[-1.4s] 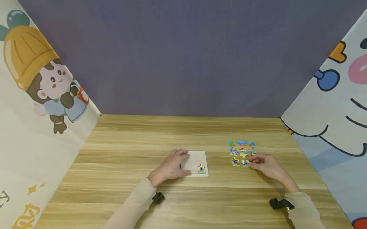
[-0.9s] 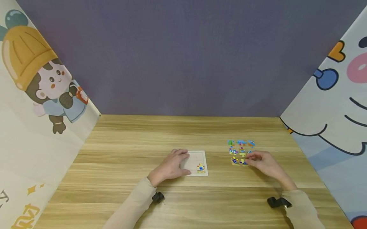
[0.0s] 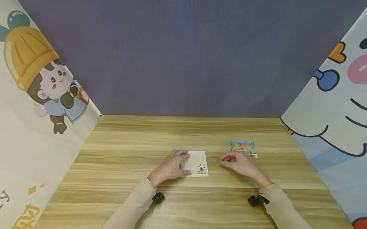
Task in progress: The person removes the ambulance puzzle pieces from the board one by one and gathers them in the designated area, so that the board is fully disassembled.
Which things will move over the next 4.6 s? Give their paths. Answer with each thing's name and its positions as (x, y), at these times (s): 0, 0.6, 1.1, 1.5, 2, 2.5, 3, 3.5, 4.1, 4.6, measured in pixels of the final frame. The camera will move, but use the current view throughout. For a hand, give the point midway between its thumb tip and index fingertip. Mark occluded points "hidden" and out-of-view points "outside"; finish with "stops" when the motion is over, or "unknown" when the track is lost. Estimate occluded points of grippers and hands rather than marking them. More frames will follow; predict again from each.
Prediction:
yellow puzzle piece with blue wheel: (201, 169) (201, 169) (200, 169) (200, 169) (201, 169) (200, 169) (203, 168) (209, 166) (221, 164) (236, 163)
right hand: (223, 164) (207, 166) (202, 169) (201, 170) (203, 167) (203, 169) (207, 166) (213, 166) (225, 163) (240, 160)

